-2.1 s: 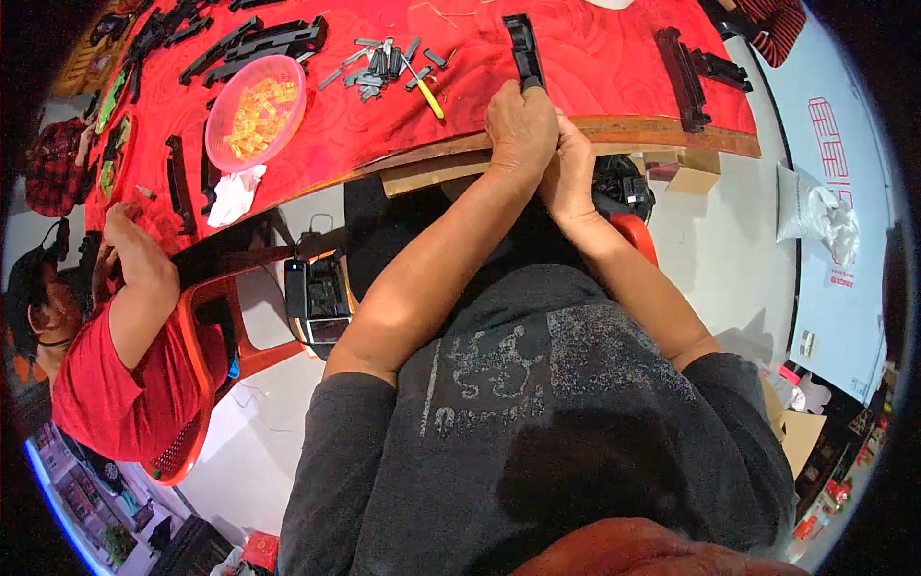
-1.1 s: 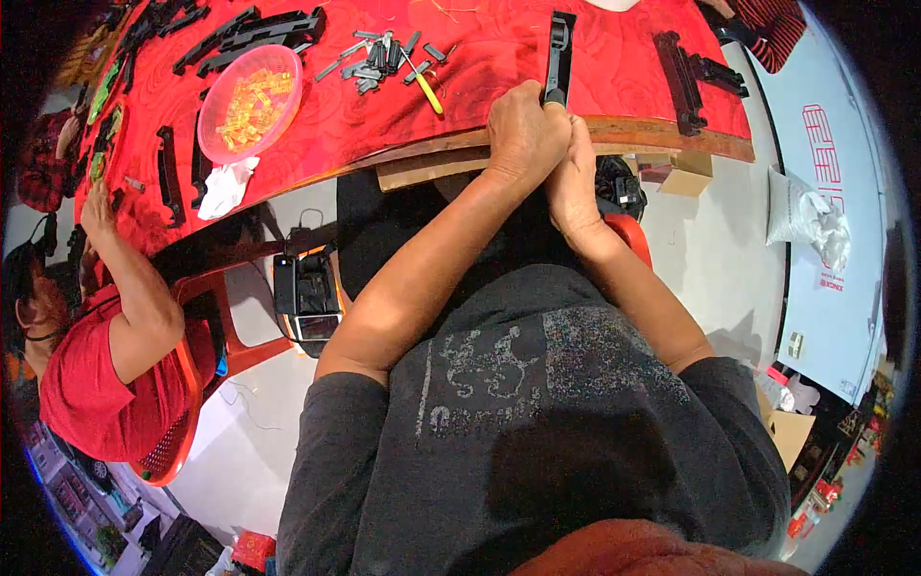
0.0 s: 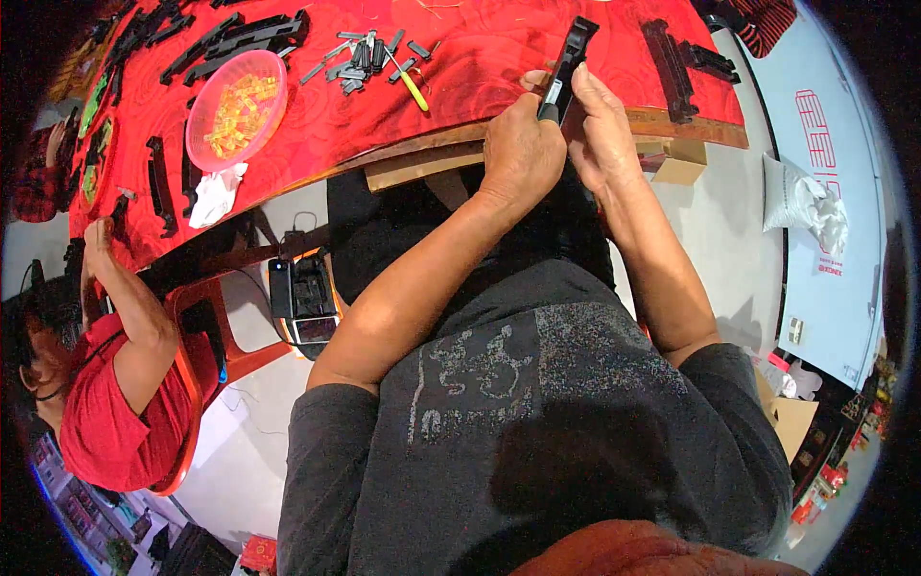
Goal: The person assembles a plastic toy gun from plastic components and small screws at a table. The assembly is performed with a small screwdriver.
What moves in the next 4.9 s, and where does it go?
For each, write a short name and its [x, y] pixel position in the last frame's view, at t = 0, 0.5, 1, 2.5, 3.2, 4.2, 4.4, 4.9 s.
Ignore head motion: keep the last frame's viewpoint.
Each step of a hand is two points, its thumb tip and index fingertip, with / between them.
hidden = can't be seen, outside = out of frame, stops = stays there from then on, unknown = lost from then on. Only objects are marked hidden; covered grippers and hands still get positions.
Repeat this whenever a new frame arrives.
long black plastic toy gun part: [558, 86] [558, 88] [555, 88] [565, 93] [581, 95] [581, 84] [582, 82] [578, 71]
left hand: [545, 121]/[545, 122] [544, 111]/[545, 119] [545, 104]/[545, 128] [549, 120]/[549, 117] [555, 133]/[557, 130] [560, 111]/[556, 120] [562, 110]/[559, 116] [554, 127]/[555, 120]
right hand: [584, 67]/[543, 72] [582, 72]/[546, 77] [573, 80]/[538, 89] [592, 69]/[558, 74] [622, 62]/[578, 56] [614, 66]/[566, 66] [617, 66]/[570, 64] [583, 80]/[561, 76]

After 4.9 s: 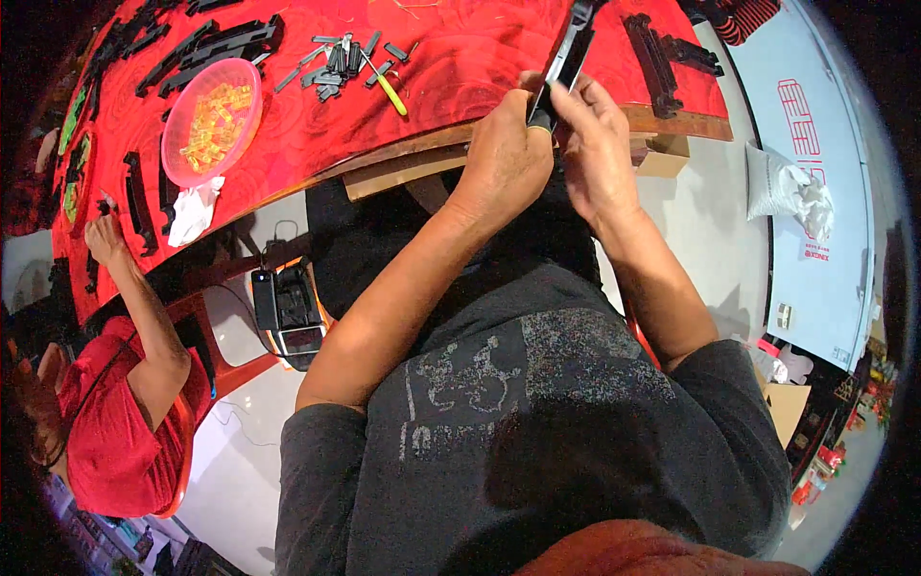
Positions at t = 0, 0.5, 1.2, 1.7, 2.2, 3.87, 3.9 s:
long black plastic toy gun part: [561, 69] [560, 62] [515, 63] [500, 70] [496, 78] [521, 56] [520, 55]
left hand: [537, 127]/[537, 120] [538, 101]/[521, 74] [515, 78]/[514, 82] [496, 81]/[508, 86] [499, 94]/[513, 81] [520, 80]/[515, 85] [519, 80]/[514, 86]
right hand: [566, 79]/[543, 75] [558, 84]/[553, 73] [525, 109]/[528, 96] [508, 115]/[520, 118] [513, 114]/[527, 120] [516, 106]/[521, 107] [516, 106]/[521, 107]

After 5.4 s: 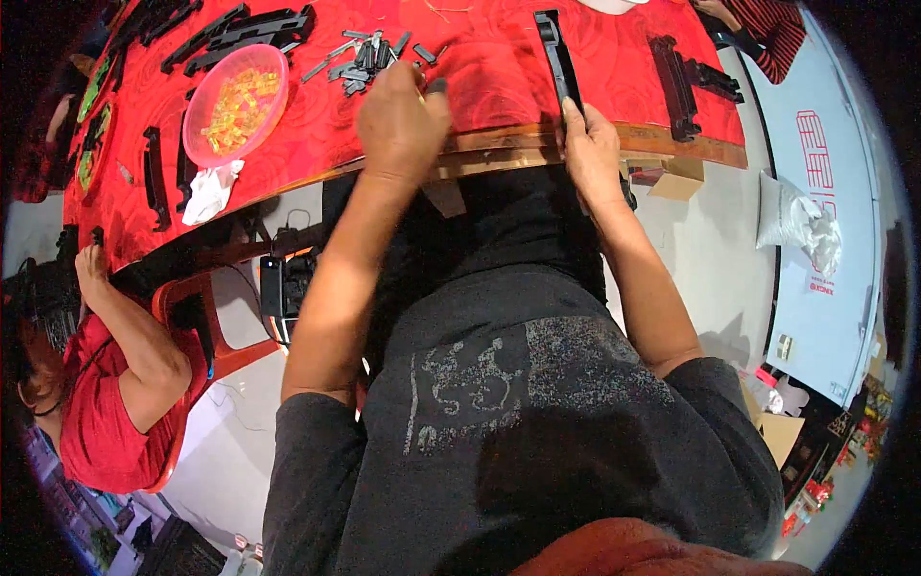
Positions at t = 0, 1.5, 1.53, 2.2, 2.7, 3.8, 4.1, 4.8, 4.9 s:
long black plastic toy gun part: [563, 79] [544, 98] [544, 98] [544, 99] [544, 99] [550, 104] [537, 90] [556, 90] [556, 90]
small yellow-handled screwdriver: [400, 62] [516, 73] [517, 73] [520, 78] [520, 79] [516, 63] [515, 59] [468, 91] [463, 98]
left hand: [441, 91]/[422, 80] [511, 68]/[516, 64] [510, 69]/[516, 65] [511, 66]/[512, 66] [510, 73]/[510, 70] [518, 70]/[518, 68] [504, 43]/[508, 41] [467, 67]/[467, 86] [459, 73]/[461, 92]

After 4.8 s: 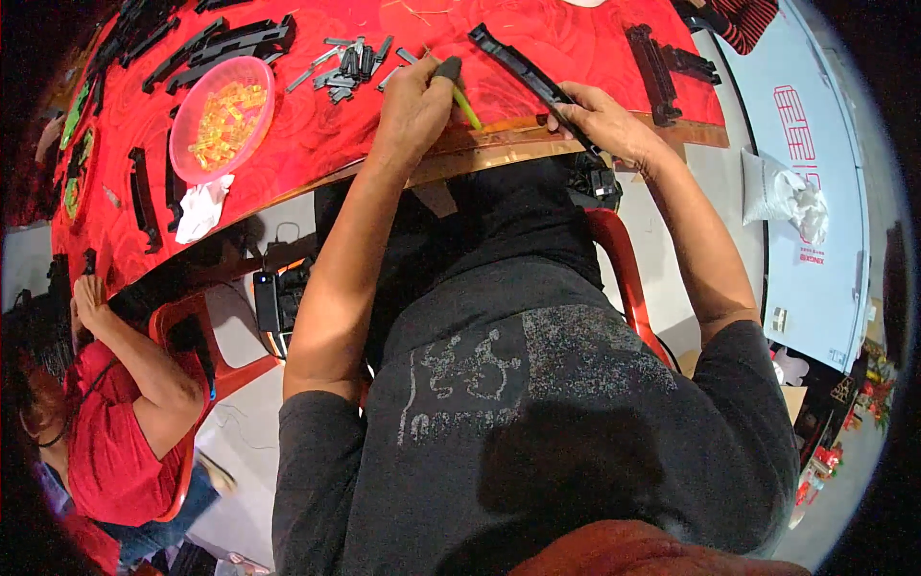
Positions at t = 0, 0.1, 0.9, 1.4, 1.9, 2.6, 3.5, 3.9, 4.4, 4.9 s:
long black plastic toy gun part: [540, 85] [540, 85] [564, 68] [562, 69] [525, 88] [605, 86] [640, 62] [642, 78] stops
small yellow-handled screwdriver: [455, 91] [449, 99] [370, 110] stops
long black plastic toy gun part: [239, 45] [239, 45] [239, 45] [239, 45] [239, 45] [239, 45] [239, 45] [239, 45] [242, 43] outside
left hand: [451, 68]/[451, 86] [443, 74]/[446, 93] [357, 92]/[361, 94] [401, 72]/[389, 52] [520, 109]/[516, 49] [532, 115]/[526, 72] [374, 95]/[379, 80] [277, 45]/[271, 37] [278, 41]/[277, 29] [377, 4]/outside
right hand: [557, 109]/[551, 116] [558, 110]/[552, 115] [582, 101]/[581, 94] [577, 107]/[568, 81] [543, 136]/[535, 87] [615, 121]/[610, 90] [638, 84]/[645, 64] [566, 75]/[579, 58] [559, 80]/[568, 65] [569, 82]/[569, 70]

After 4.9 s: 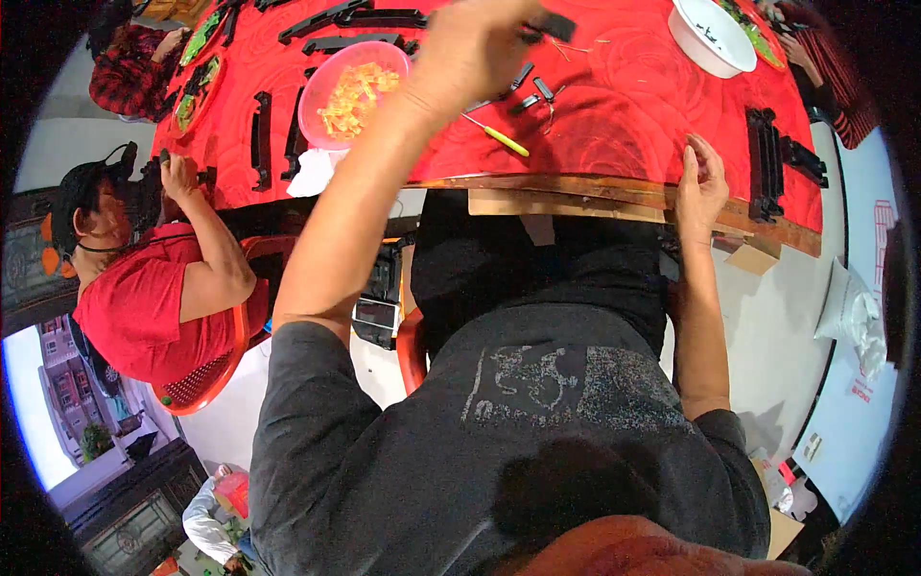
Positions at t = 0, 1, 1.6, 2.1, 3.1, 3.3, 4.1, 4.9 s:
long black plastic toy gun part: [511, 17] [588, 119] [580, 117] [579, 119] [577, 114] [576, 112] [574, 103] [550, 107]
left hand: [519, 34]/[526, 19] [595, 159]/[581, 139] [455, 120]/[464, 113] [380, 90]/[386, 79] [497, 103]/[517, 89] [498, 120]/[514, 103] [361, 79]/[359, 69] [541, 121]/[548, 112]
right hand: [685, 150]/[688, 138] [613, 182]/[638, 145] [588, 182]/[610, 153] [581, 187]/[608, 149] [590, 131]/[598, 129] [590, 136]/[598, 136] [594, 139]/[601, 137] [564, 145]/[571, 122]

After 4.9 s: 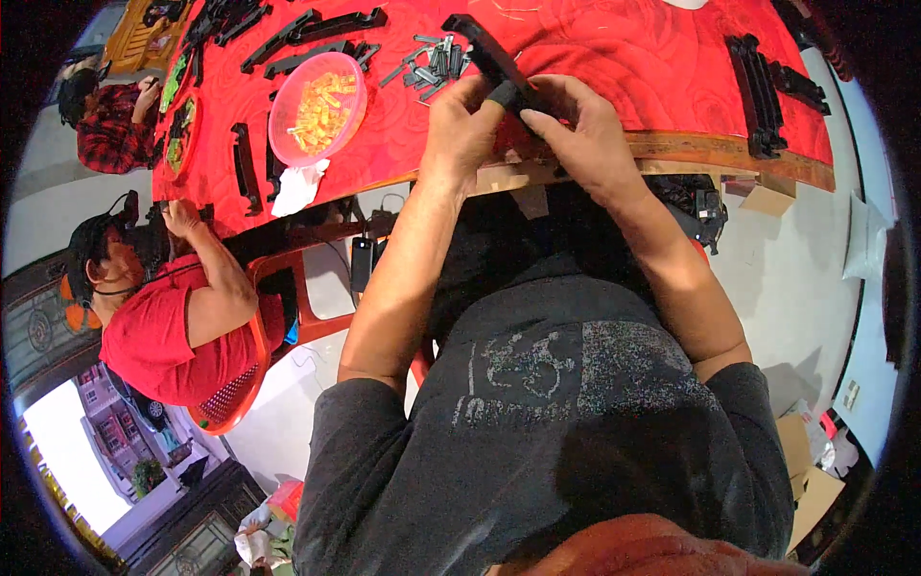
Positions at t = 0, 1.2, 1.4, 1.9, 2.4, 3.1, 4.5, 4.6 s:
small yellow-handled screwdriver: hidden [456, 115] [462, 110] [605, 105] hidden hidden [572, 73] [565, 78]
long black plastic toy gun part: [502, 75] [651, 108] [662, 111] [667, 119] [673, 136] [670, 137] [682, 100] [677, 98]
small translucent plastic insert: hidden [648, 104] [659, 106] [663, 114] [668, 130] [663, 130] hidden hidden
left hand: [502, 91]/[508, 81] [468, 123]/[457, 108] [461, 118]/[457, 89] [588, 113]/[604, 91] [635, 83]/[624, 75] [627, 71]/[608, 62] [570, 80]/[585, 65] [566, 86]/[581, 71]
right hand: [528, 111]/[533, 86] [642, 122]/[646, 113] [651, 124]/[656, 114] [658, 131]/[654, 118] [661, 144]/[658, 127] [665, 159]/[672, 138] [681, 147]/[705, 123] [685, 146]/[709, 124]

